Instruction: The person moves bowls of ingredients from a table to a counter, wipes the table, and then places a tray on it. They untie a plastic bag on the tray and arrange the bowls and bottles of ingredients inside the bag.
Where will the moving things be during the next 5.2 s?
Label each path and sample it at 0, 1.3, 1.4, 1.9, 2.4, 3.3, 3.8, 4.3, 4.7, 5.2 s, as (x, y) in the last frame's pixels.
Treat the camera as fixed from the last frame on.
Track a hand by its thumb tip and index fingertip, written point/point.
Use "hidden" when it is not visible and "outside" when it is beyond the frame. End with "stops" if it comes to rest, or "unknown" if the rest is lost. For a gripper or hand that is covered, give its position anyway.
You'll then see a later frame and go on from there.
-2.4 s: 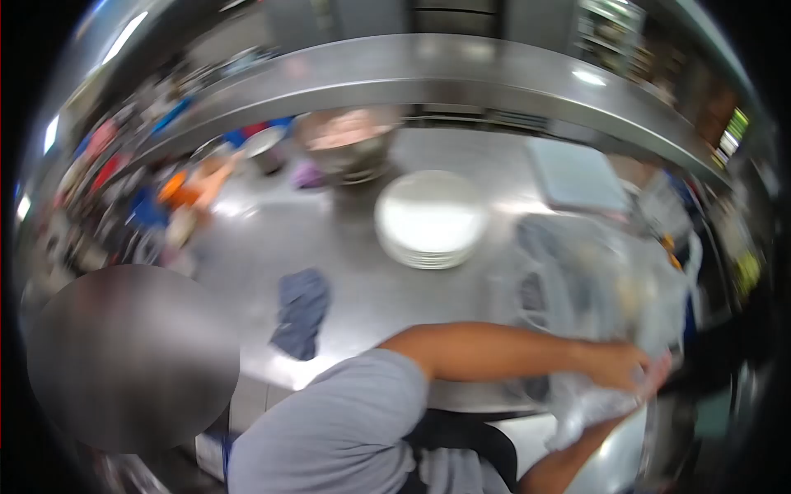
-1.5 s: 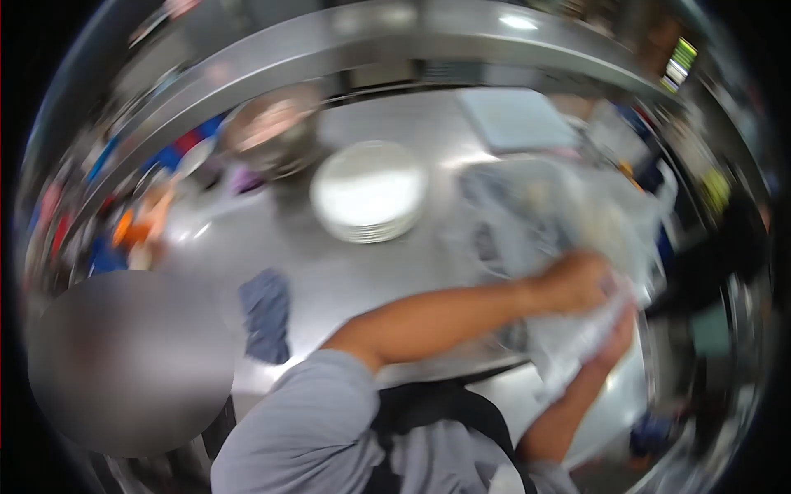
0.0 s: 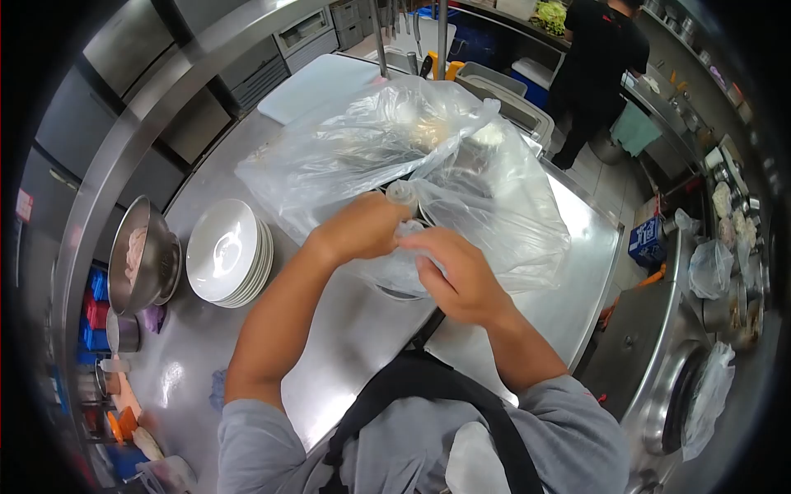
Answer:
large clear plastic bag: (414, 179) (393, 203) (394, 204) (394, 209) (401, 201) (414, 192) (415, 198) (425, 189) (406, 194) (404, 179)
left hand: (404, 241)/(407, 218) (337, 334)/(330, 317) (344, 334)/(336, 316) (348, 350)/(343, 329) (329, 301)/(327, 284) (395, 246)/(394, 212) (278, 147)/(280, 144) (334, 162)/(333, 129) (349, 118)/(349, 75) (289, 64)/(286, 72)
right hand: (430, 266)/(416, 254) (490, 238)/(517, 200) (489, 241)/(517, 208) (491, 241)/(507, 228) (500, 239)/(493, 237) (503, 182)/(512, 183) (532, 145)/(532, 147) (530, 159)/(540, 151) (521, 147)/(521, 111) (549, 138)/(551, 122)

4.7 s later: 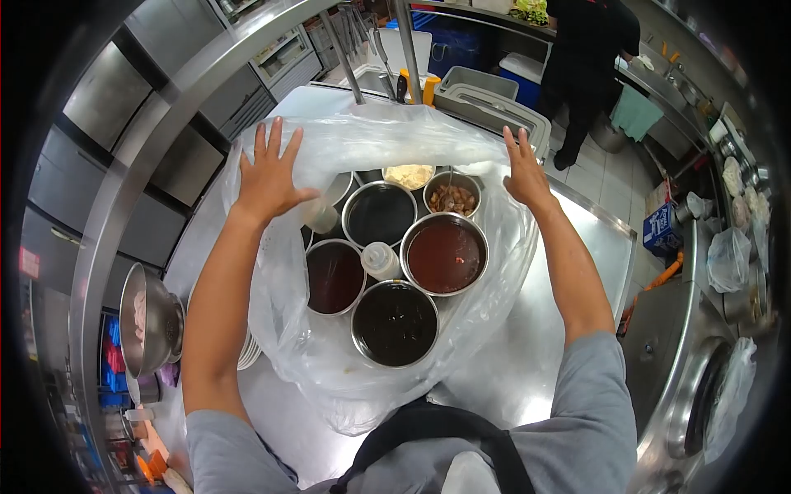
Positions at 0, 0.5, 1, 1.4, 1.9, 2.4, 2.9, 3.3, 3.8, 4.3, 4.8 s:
large clear plastic bag: (383, 253) (379, 238) (372, 253) (364, 249) (363, 250) (372, 252) (371, 242) (371, 242) (381, 233) (396, 225) (398, 231)
left hand: (308, 180)/(298, 132) (236, 130)/(236, 137) (256, 252)/(253, 244) (229, 231)/(227, 226) (236, 247)/(233, 219) (282, 300)/(283, 293) (276, 228)/(264, 210) (247, 209)/(252, 212) (303, 161)/(287, 150) (324, 103)/(320, 109) (338, 119)/(332, 119)
right hand: (512, 171)/(506, 130) (544, 155)/(544, 135) (453, 167)/(448, 127) (459, 122)/(462, 121) (454, 109)/(458, 109) (452, 109)/(456, 108) (440, 126)/(445, 99) (455, 113)/(459, 108) (461, 98)/(467, 98) (495, 143)/(489, 135) (507, 157)/(500, 153)

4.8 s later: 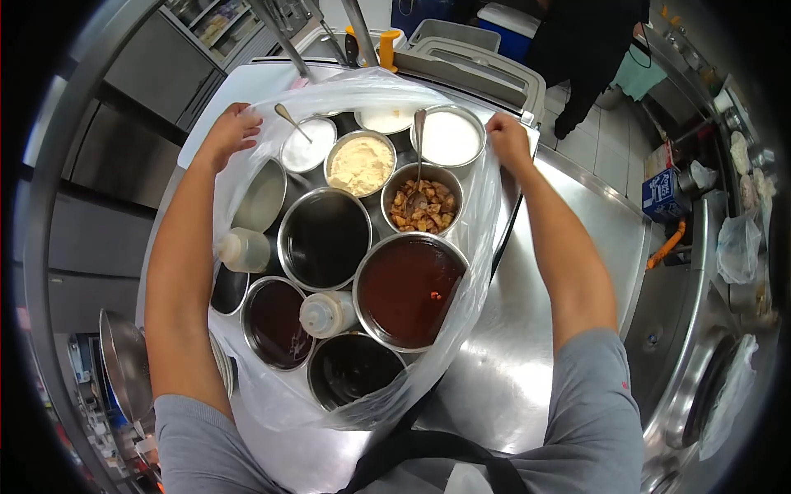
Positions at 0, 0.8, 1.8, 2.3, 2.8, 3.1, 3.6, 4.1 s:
large clear plastic bag: (356, 247) (360, 224) (366, 225) (374, 233) (368, 234) (370, 235) (371, 241) (353, 243)
left hand: (258, 111)/(255, 110) (319, 93)/(315, 77) (327, 62)/(318, 68) (324, 86)/(321, 95) (312, 96)/(311, 99) (311, 95)/(305, 105) (303, 119)/(298, 119) (257, 107)/(243, 113)
right hand: (496, 132)/(487, 126) (428, 59)/(431, 63) (400, 56)/(410, 62) (393, 74)/(392, 75) (414, 97)/(411, 100) (418, 98)/(407, 100) (419, 98)/(421, 98) (490, 161)/(494, 141)

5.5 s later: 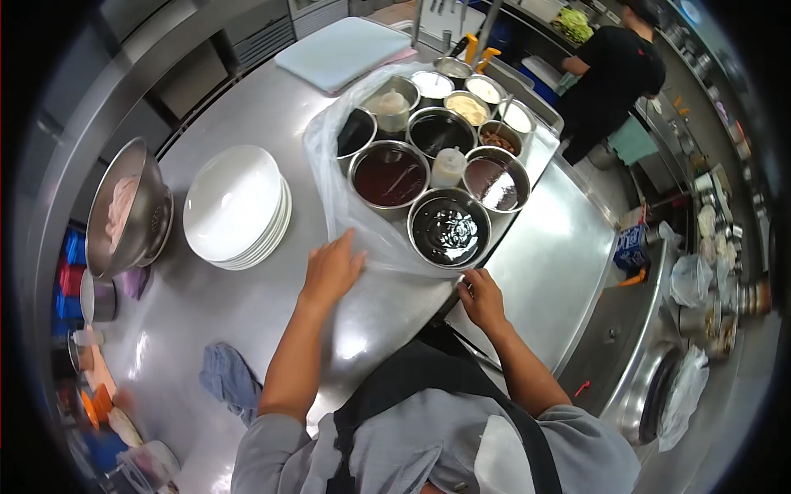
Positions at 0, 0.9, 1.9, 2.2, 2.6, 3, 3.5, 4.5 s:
large clear plastic bag: (414, 179) (413, 171) (411, 163) (412, 164) (407, 177) (422, 173) stops
steel bowl of white granules: (515, 119) (515, 119) (515, 119) (515, 119) (515, 119) (515, 119) (517, 118) (490, 306)
left hand: (363, 258)/(353, 234) (315, 121)/(306, 119) (321, 107)/(307, 101) (310, 101)/(308, 106) (301, 143)/(296, 148) (290, 107)/(280, 107) (454, 321)/(459, 299) (449, 348)/(454, 340)
right hand: (460, 287)/(462, 275) (466, 276)/(463, 272) (468, 275)/(461, 272) (468, 274)/(462, 272) (469, 278)/(462, 277) (558, 150)/(555, 145) (530, 127)/(526, 131) (507, 326)/(504, 330)

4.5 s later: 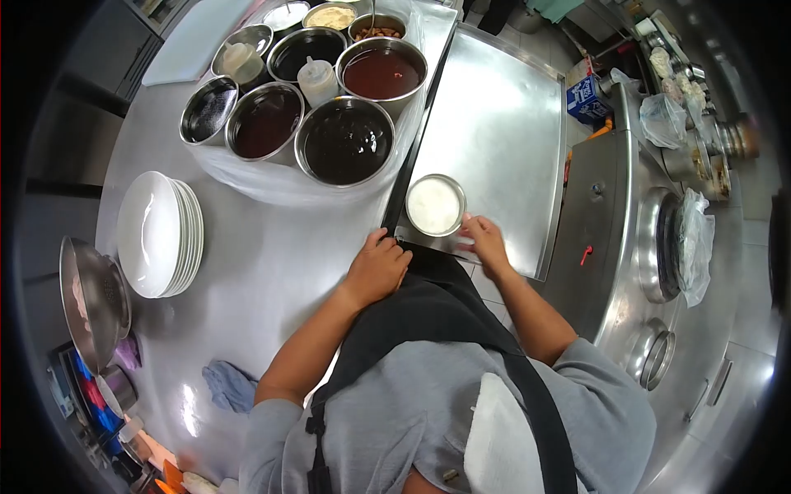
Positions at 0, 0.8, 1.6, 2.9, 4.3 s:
steel bowl of yellow powder: (330, 17) (330, 17) (330, 17) (330, 17) (456, 137)
left hand: (406, 268)/(409, 257) (400, 240)/(397, 236) (398, 237)/(393, 235) (398, 235)/(391, 230) (407, 237)/(405, 217)
right hand: (465, 219)/(465, 225) (545, 230)/(547, 233) (435, 26)/(438, 29) (390, 0)/(391, 6) (481, 148)/(479, 151)

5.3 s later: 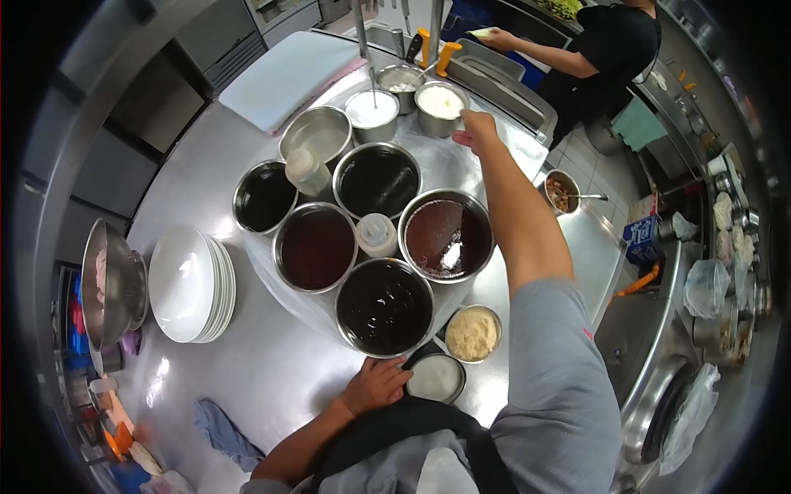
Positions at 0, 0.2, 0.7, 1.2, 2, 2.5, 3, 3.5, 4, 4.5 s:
steel bowl of white powder with yellow speck: (440, 105) (444, 107) (539, 256) (502, 290) stops
steel bowl of bright white powder with spoon: (372, 110) (372, 110) (372, 110) (372, 110) (373, 112) (405, 122) (484, 123) (563, 336) (536, 333) (537, 240)
right hand: (461, 112)/(459, 117) (459, 116)/(458, 120) (553, 275)/(553, 274) (534, 293)/(537, 292) (393, 117)/(395, 121) (422, 136)/(425, 140) (495, 149)/(499, 148) (577, 357)/(574, 358) (544, 350)/(542, 347) (549, 255)/(548, 255)

